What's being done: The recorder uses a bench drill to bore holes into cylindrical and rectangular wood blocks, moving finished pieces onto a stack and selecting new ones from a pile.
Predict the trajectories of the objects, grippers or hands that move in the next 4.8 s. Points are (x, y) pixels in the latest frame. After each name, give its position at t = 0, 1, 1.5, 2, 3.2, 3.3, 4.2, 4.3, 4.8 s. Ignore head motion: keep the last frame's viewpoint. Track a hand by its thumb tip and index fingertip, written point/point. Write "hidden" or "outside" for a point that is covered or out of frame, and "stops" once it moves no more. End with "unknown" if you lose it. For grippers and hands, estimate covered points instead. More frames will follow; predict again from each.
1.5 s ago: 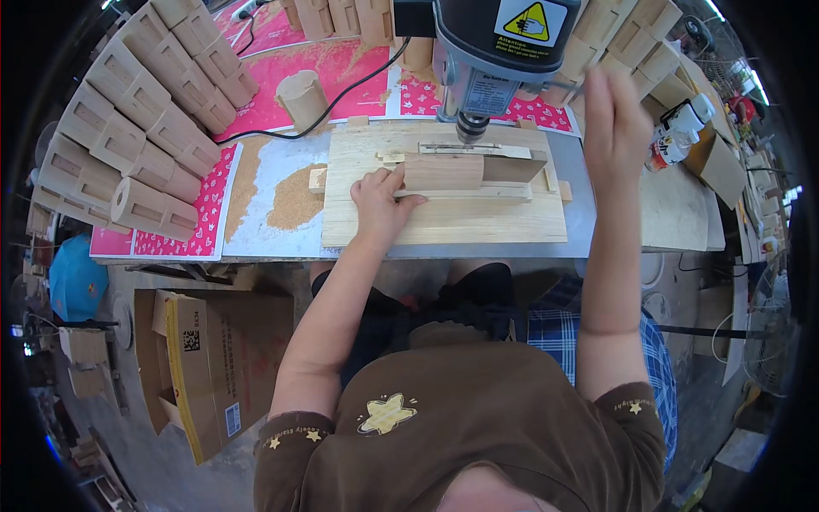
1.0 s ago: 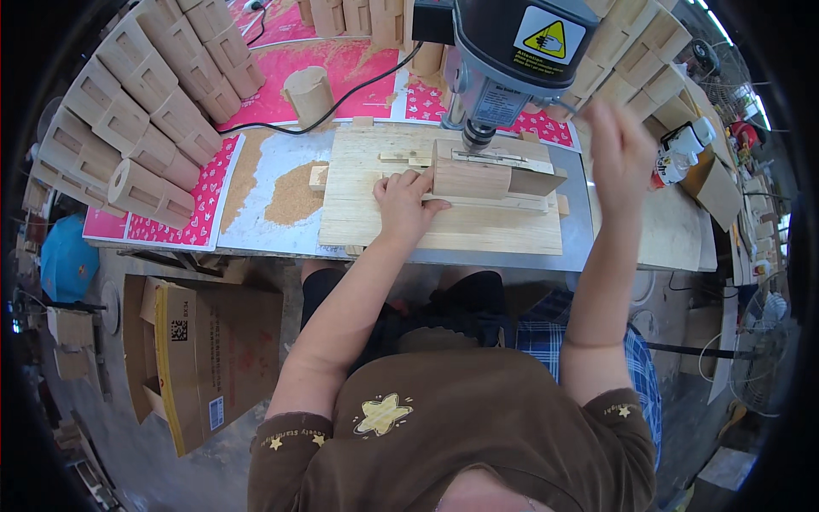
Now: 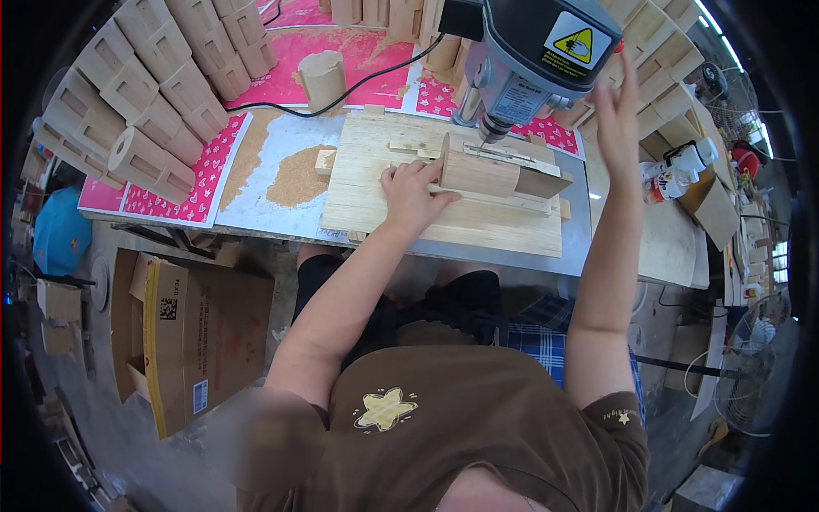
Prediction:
slotted cylindrical wood block: (480, 170) (366, 203) (384, 214) (457, 212) (446, 172) (446, 171) (478, 173) stops
wooden drilling jig with guide strip: (527, 184) (465, 226) (476, 229) (499, 225) (497, 183) (496, 184) (525, 186) stops
drill feed lever with red knob: (601, 69) (599, 67) hidden hidden (592, 94) (583, 116) (592, 78) (599, 83) (562, 132)
left hand: (452, 197)/(441, 162) (342, 193)/(338, 204) (366, 192)/(355, 209) (420, 195)/(421, 206) (422, 199)/(415, 163) (420, 200)/(412, 162) (452, 198)/(446, 164) stops
right hand: (594, 82)/(592, 60) (524, 220)/(529, 198) (520, 223)/(527, 200) (518, 224)/(526, 199) (622, 69)/(613, 74) (602, 116)/(598, 114) (608, 16)/(606, 33) (615, 43)/(608, 55) (544, 162)/(542, 156)

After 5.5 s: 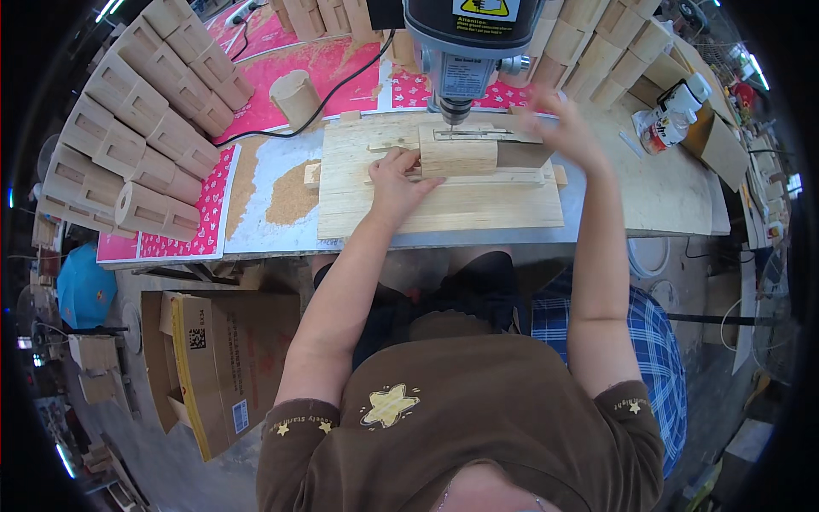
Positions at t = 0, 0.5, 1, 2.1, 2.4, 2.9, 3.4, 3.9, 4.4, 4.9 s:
slotted cylindrical wood block: (458, 154) (292, 196) (105, 206) (108, 190) stops
slotted cylindrical wood block: (296, 99) (296, 99) (296, 99) (296, 99) (296, 99) (297, 100) (266, 89) (370, 213) (423, 219) (445, 158)
wooden drilling jig with guide strip: (508, 160) (461, 210) (452, 220) (451, 220) (442, 218) (446, 231) (444, 224) (473, 194) (476, 211) (494, 162)
drill feed lever with red knob: (541, 48) (548, 12) stops
left hand: (440, 184)/(426, 159) (279, 210)/(269, 192) (108, 196)/(92, 196) (150, 188)/(111, 213) (158, 185)/(118, 214) (324, 108)/(283, 109) (268, 94)/(248, 91) (371, 200)/(369, 180) (399, 153)/(406, 159) (434, 199)/(409, 163)
right hand: (526, 113)/(529, 96) (520, 210)/(518, 191) (509, 212)/(513, 196) (508, 222)/(509, 205) (500, 217)/(503, 201) (497, 227)/(501, 210) (494, 222)/(498, 205) (511, 191)/(512, 172) (496, 203)/(494, 184) (515, 156)/(519, 139)

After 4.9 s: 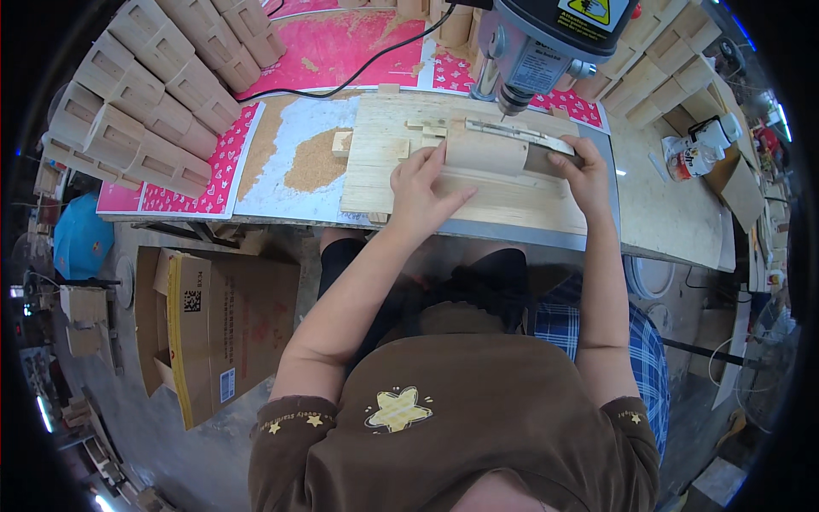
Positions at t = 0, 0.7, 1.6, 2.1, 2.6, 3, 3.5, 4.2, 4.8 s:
slotted cylindrical wood block: (486, 148) (475, 145) (470, 146) (494, 149) (499, 151) (501, 149) (435, 157) (470, 186) (472, 144)
wooden drilling jig with guide strip: (531, 161) (524, 161) (520, 159) (541, 161) (546, 164) (546, 163) (519, 174) (514, 200) (518, 157)
drill feed lever with red knob: (619, 36) (620, 42) (604, 90) (607, 74) (591, 103) (605, 52) hidden hidden hidden
left hand: (467, 188)/(446, 147) (450, 176)/(439, 136) (446, 176)/(435, 136) (470, 179)/(456, 139) (474, 179)/(460, 138) (477, 177)/(464, 139) (408, 180)/(399, 162) (434, 169)/(427, 186) (452, 182)/(433, 135)
right hand: (550, 159)/(557, 142) outside (605, 106)/(603, 109) (629, 57)/(620, 62) (593, 129)/(585, 121) outside/(614, 4) (549, 173)/(558, 154) (531, 195)/(539, 173) (524, 152)/(532, 127)

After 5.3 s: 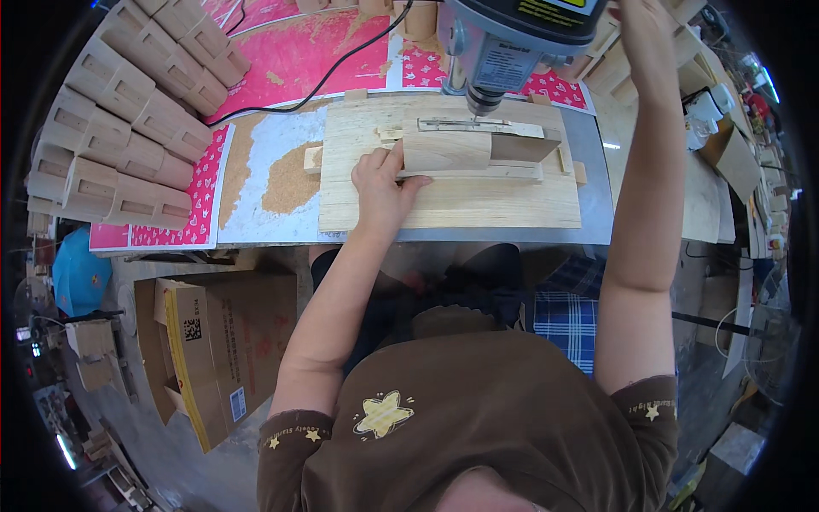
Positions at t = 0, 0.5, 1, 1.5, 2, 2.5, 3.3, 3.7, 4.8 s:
slotted cylindrical wood block: (447, 148) (442, 150) (440, 151) (471, 150) (472, 149) (479, 147) (339, 190) (388, 216) (442, 147)
wooden drilling jig with guide strip: (503, 155) (499, 155) (498, 154) (525, 155) (522, 155) (533, 156) (472, 200) (470, 213) (497, 154)
drill feed lever with red knob: (596, 28) (574, 82) (568, 86) (594, 31) (556, 90) (587, 30) (594, 11) hidden hidden
left hand: (425, 183)/(407, 141) (423, 184)/(405, 142) (422, 184)/(402, 145) (449, 180)/(431, 142) (450, 180)/(433, 140) (456, 179)/(438, 143) (314, 188)/(313, 197) (357, 199)/(358, 217) (426, 183)/(406, 141)
right hand: outside (587, 115)/(578, 115) (574, 116)/(568, 111) outside/(606, 5) (543, 130)/(538, 118) outside (521, 190)/(529, 168) (509, 200)/(515, 176) (601, 66)/(614, 48)

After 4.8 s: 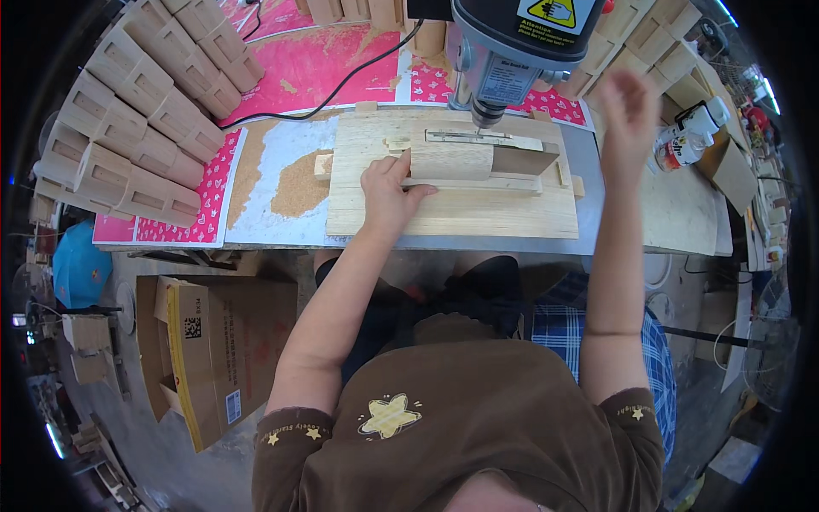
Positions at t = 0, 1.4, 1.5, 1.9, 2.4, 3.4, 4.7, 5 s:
slotted cylindrical wood block: (452, 159) (472, 160) (480, 160) (480, 159) (475, 159) (394, 200) (78, 139) (67, 151)
wooden drilling jig with guide strip: (504, 168) (523, 167) (531, 168) (529, 167) (526, 168) (472, 216) (474, 244) (478, 247)
drill feed lever with red knob: hidden (581, 42) (581, 43) (567, 104) (582, 81) (595, 26) stops
left hand: (435, 193)/(418, 151) (448, 192)/(433, 151) (460, 191)/(445, 151) (457, 191)/(441, 152) (457, 192)/(440, 152) (355, 234)/(351, 197) (78, 129)/(59, 132) (129, 165)/(110, 161)
right hand: (603, 83)/(615, 66) outside/(598, 6) outside (568, 137)/(562, 135) (603, 68)/(598, 68) (511, 218)/(519, 194) (529, 253)/(533, 237) (531, 252)/(535, 235)

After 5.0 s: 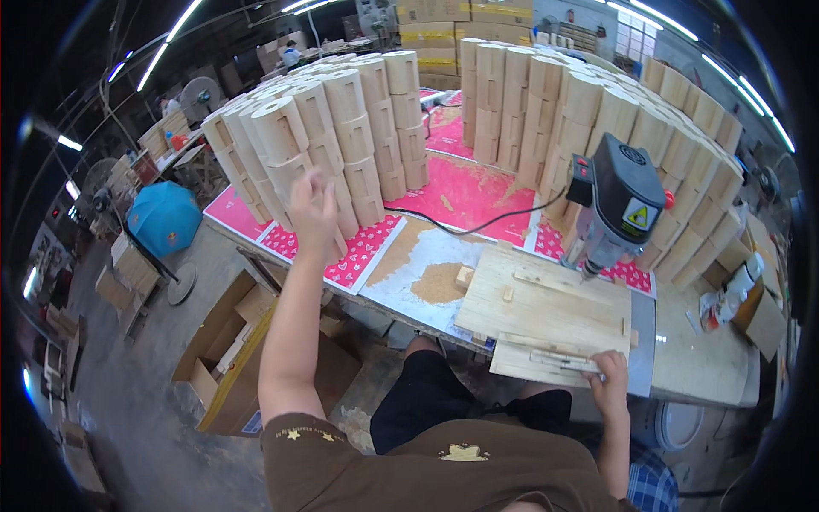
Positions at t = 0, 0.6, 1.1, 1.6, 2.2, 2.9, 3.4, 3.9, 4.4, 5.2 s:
wooden drilling jig with guide strip: (550, 365) (558, 348) (565, 379) (566, 389) (562, 372) (561, 401) (559, 372) (560, 361) (559, 355) (552, 348)
column of stacked wood cylinders: (470, 105) (470, 105) (470, 105) (470, 104) (466, 98) (461, 132) (467, 165) (461, 165) stops
slotted cylindrical wood block: (468, 55) (468, 55) (468, 55) (471, 63) (465, 63) (457, 86) (466, 118) (458, 112) (457, 97) (461, 126)
left hand: (328, 187)/(315, 173) (385, 209)/(382, 205) (465, 132)/(454, 119) (472, 135)/(452, 117) (478, 130)/(459, 118) (471, 171)/(448, 156) (480, 201)/(455, 180) (475, 212)/(450, 189) (474, 188)/(435, 159) (461, 125)/(443, 103)
right hand: (587, 375)/(593, 361) (596, 359)/(602, 343) (609, 388)/(610, 373) (609, 391)/(612, 385) (618, 355)/(618, 380) (613, 420)/(613, 403) (610, 382)/(608, 369) (608, 375)/(608, 362) (596, 370)/(605, 358) (586, 363)/(596, 349)

